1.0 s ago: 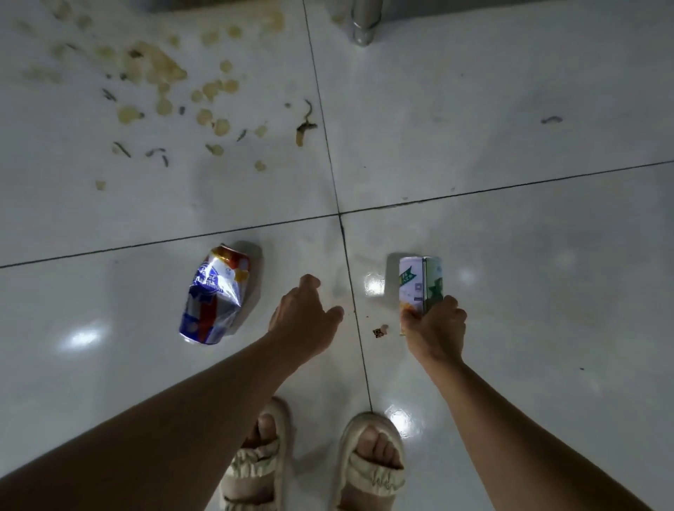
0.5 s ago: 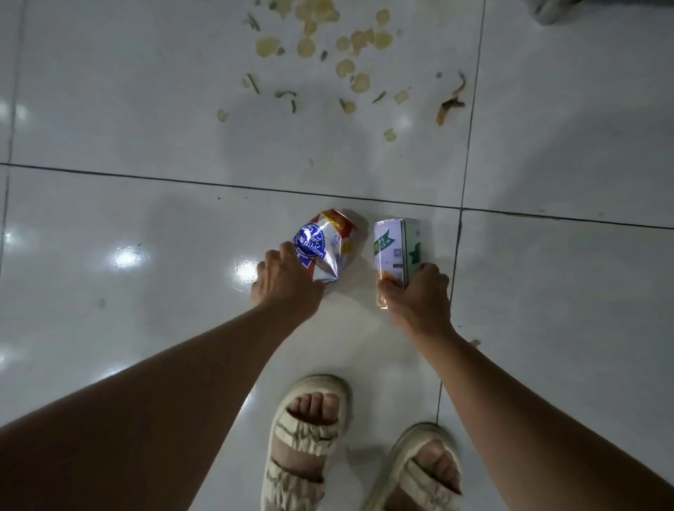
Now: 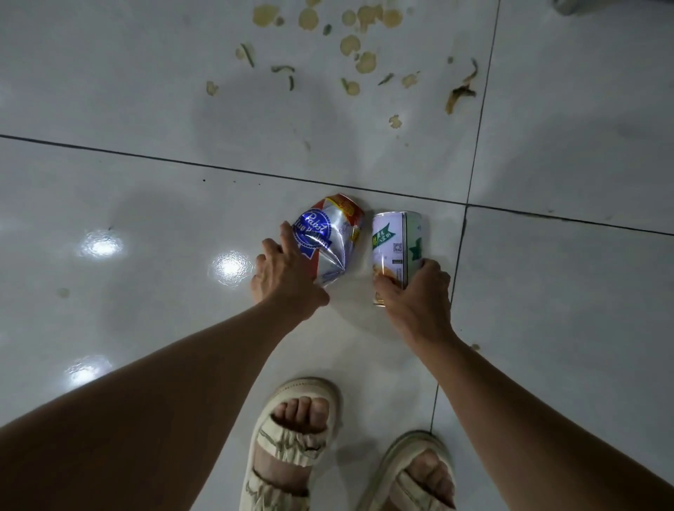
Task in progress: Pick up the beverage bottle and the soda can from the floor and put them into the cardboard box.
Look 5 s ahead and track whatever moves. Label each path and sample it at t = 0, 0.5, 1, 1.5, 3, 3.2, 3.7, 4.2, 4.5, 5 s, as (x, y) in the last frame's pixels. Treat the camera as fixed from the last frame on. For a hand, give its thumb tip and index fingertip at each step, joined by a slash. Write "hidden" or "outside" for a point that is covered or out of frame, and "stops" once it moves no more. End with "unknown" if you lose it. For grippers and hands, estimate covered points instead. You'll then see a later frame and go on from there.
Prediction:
crushed blue and silver Pabst can: (321, 240) (478, 114) hidden hidden hidden hidden hidden hidden hidden hidden
white and green beverage can: (397, 256) outside hidden hidden hidden hidden hidden hidden hidden hidden
left hand: (326, 299)/(286, 223) (450, 309)/(334, 90) unknown
right hand: (380, 272)/(416, 260) (659, 255)/outside unknown

